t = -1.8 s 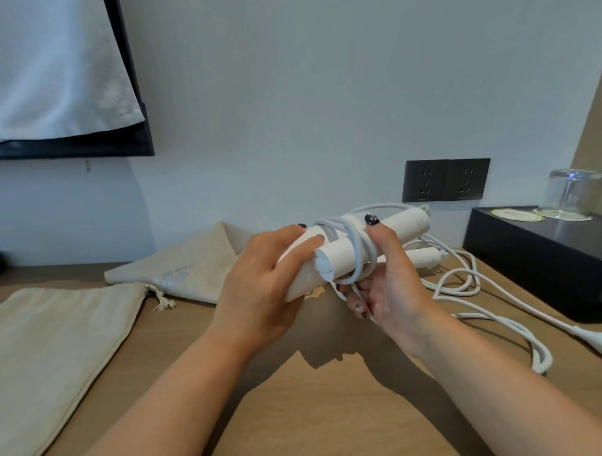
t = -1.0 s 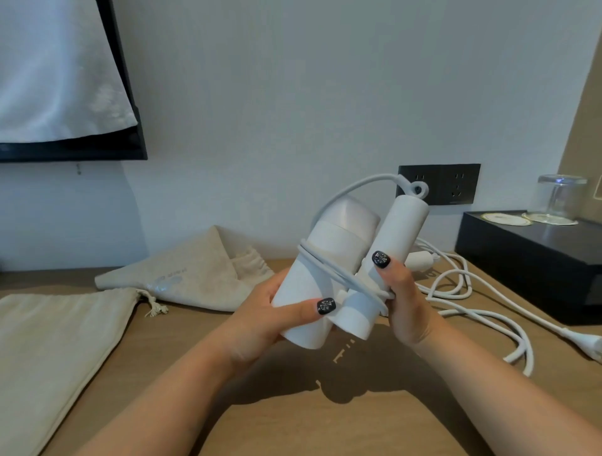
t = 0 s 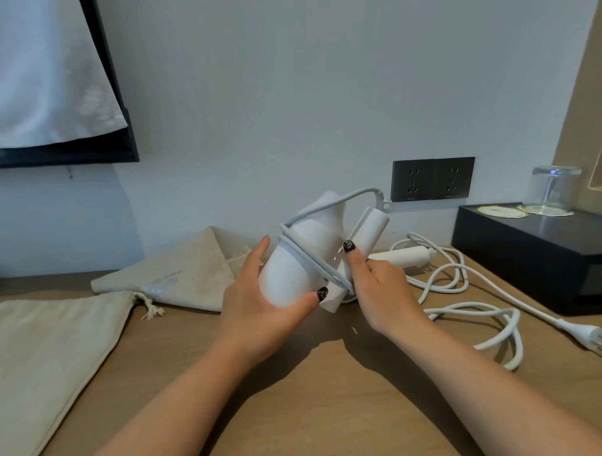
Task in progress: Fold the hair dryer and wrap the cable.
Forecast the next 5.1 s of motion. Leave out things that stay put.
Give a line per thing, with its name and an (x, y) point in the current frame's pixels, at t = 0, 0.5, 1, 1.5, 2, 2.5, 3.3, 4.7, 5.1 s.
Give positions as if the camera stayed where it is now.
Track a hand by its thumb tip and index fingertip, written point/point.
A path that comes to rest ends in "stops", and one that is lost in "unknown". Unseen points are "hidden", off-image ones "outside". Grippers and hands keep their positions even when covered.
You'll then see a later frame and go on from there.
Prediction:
white folding hair dryer with cord: (314, 254) (288, 246) (290, 245) (288, 248) (294, 237) (336, 258) (314, 327) (270, 279) (262, 291)
left hand: (316, 293)/(269, 231) (294, 272)/(246, 225) (294, 278)/(250, 217) (292, 290)/(252, 236) (291, 284)/(253, 229) (311, 297)/(292, 243) (305, 385)/(297, 313) (300, 337)/(210, 255) (312, 343)/(182, 265)
right hand: (348, 242)/(355, 291) (322, 265)/(322, 274) (321, 270)/(324, 280) (308, 280)/(312, 277) (298, 244)/(301, 271) (309, 265)/(315, 253) (303, 353)/(292, 325) (361, 347)/(361, 347) (417, 264)/(402, 289)

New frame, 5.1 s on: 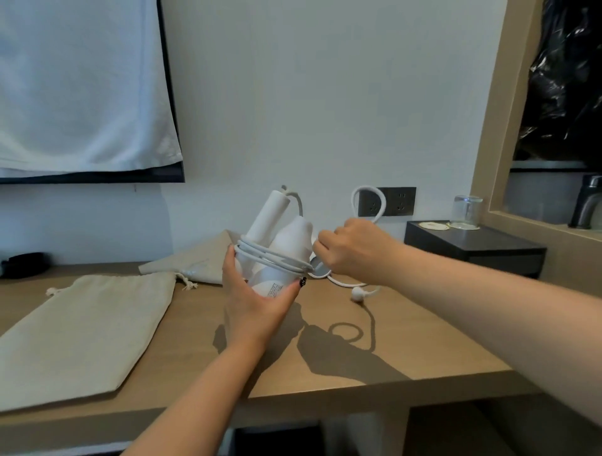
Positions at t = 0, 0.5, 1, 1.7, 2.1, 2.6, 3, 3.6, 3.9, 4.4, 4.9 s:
white folding hair dryer with cord: (277, 256) (340, 234) (368, 250) (322, 249) (288, 237) (260, 244) (272, 240) (274, 238) (274, 234) (275, 237) (288, 241)
left hand: (301, 283)/(235, 242) (355, 275)/(311, 204) (353, 305)/(346, 184) (329, 292)/(296, 223) (292, 247)/(288, 240) (257, 247)/(273, 251) (274, 250)/(280, 251) (265, 248)/(291, 249) (268, 247)/(293, 245) (263, 247)/(295, 247) (280, 256)/(293, 251)
right hand: (355, 244)/(346, 255) (363, 155)/(360, 174) (350, 152)/(357, 162) (372, 199)/(366, 195) (314, 237)/(317, 240) (295, 268)/(290, 267) (318, 265)/(315, 264) (311, 257)/(309, 267) (330, 246)/(324, 247) (309, 260)/(314, 222) (317, 229)/(305, 265)

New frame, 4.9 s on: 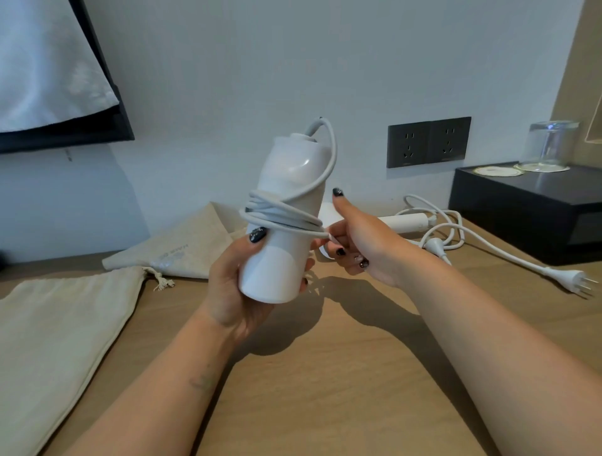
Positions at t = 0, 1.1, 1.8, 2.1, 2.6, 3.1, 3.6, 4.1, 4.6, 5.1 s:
white folding hair dryer with cord: (286, 216) (296, 215) (306, 217) (293, 210) (292, 216) (287, 235) (282, 225) (313, 217) (325, 255) (344, 278)
left hand: (268, 248)/(296, 230) (315, 261)/(250, 197) (267, 227)/(308, 247) (246, 220)/(261, 222) (279, 235)/(251, 205) (289, 262)/(288, 231) (307, 266)/(260, 207) (318, 269)/(276, 196) (264, 242)/(252, 213) (261, 288)/(254, 254)
right hand: (331, 191)/(317, 249) (315, 195)/(325, 242) (338, 205)/(321, 243) (327, 197)/(317, 251) (316, 203)/(320, 246) (309, 203)/(334, 238) (304, 203)/(299, 246) (291, 225)/(295, 211) (340, 224)/(314, 230) (389, 240)/(342, 240)

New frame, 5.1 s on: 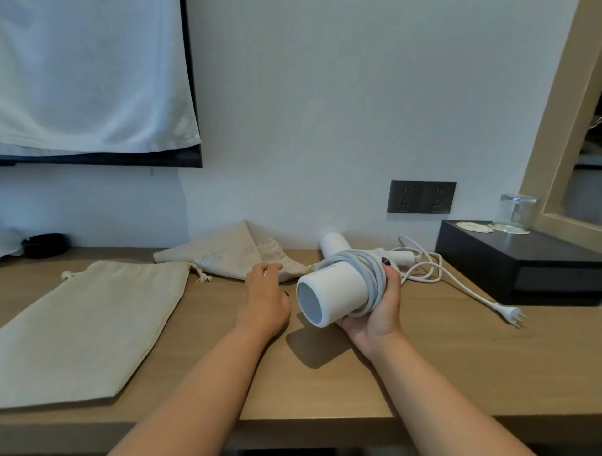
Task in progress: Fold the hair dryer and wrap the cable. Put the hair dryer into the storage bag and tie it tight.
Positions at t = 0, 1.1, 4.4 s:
white folding hair dryer with cord: (346, 286) (372, 279) (360, 320)
beige drawstring bag with printed logo: (230, 254) (261, 198) (242, 285)
left hand: (282, 289)/(279, 263) (278, 84)/(267, 109) (322, 263)/(301, 301)
right hand: (379, 263)/(347, 260) (408, 268)/(370, 264) (351, 304)/(314, 315)

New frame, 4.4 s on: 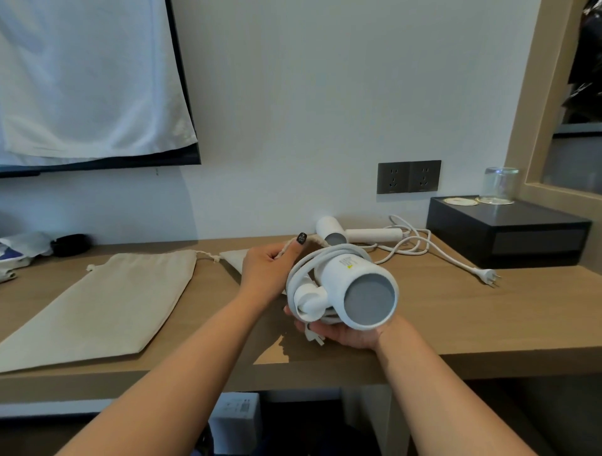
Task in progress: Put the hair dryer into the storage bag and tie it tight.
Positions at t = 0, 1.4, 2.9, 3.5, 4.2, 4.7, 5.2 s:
white folding hair dryer with cord: (344, 287) (312, 278) (312, 287) (310, 290) (303, 289) (304, 288) (297, 279)
beige drawstring bag with printed logo: (237, 260) (247, 264) (265, 252) (280, 251) (276, 253) (265, 256) (264, 254)
left hand: (304, 236)/(290, 271) (267, 272)/(282, 269) (329, 319)/(311, 250) (326, 310)/(303, 256) (320, 312)/(276, 255) (255, 295)/(255, 285) (237, 280)/(240, 275)
right hand: (335, 272)/(305, 285) (360, 281)/(362, 272) (351, 259)/(343, 258) (338, 284)/(333, 273) (305, 324)/(314, 255) (302, 316)/(313, 262) (294, 301)/(315, 253)

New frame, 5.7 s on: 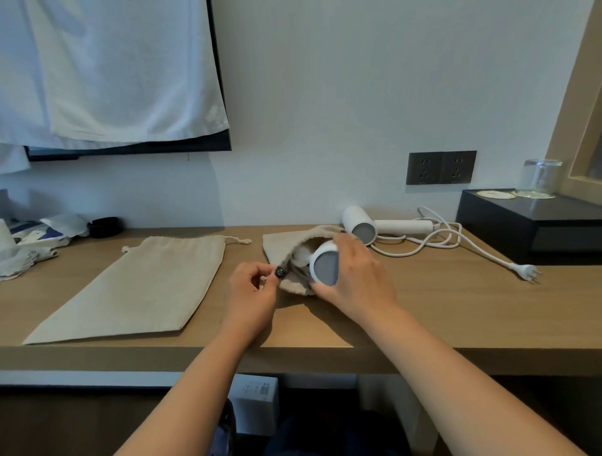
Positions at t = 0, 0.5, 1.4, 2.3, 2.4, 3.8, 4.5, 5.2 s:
white folding hair dryer with cord: (318, 261) (333, 271) (345, 265) (328, 252) (327, 249) hidden hidden hidden
beige drawstring bag with printed logo: (290, 246) (310, 243) (319, 243) (297, 237) (297, 237) (320, 240) (313, 249) (307, 248)
left hand: (276, 273)/(279, 270) (350, 294)/(333, 230) (306, 295)/(301, 283) (311, 287)/(308, 292) (313, 283)/(307, 289) (284, 266)/(288, 235) (274, 285)/(262, 306) (249, 265)/(257, 284)
right hand: (311, 280)/(332, 239) (361, 276)/(363, 262) (351, 279)/(360, 237) (322, 258)/(326, 229) (329, 252)/(333, 218) (364, 260)/(360, 243) (374, 254)/(380, 275) (365, 257)/(367, 245)

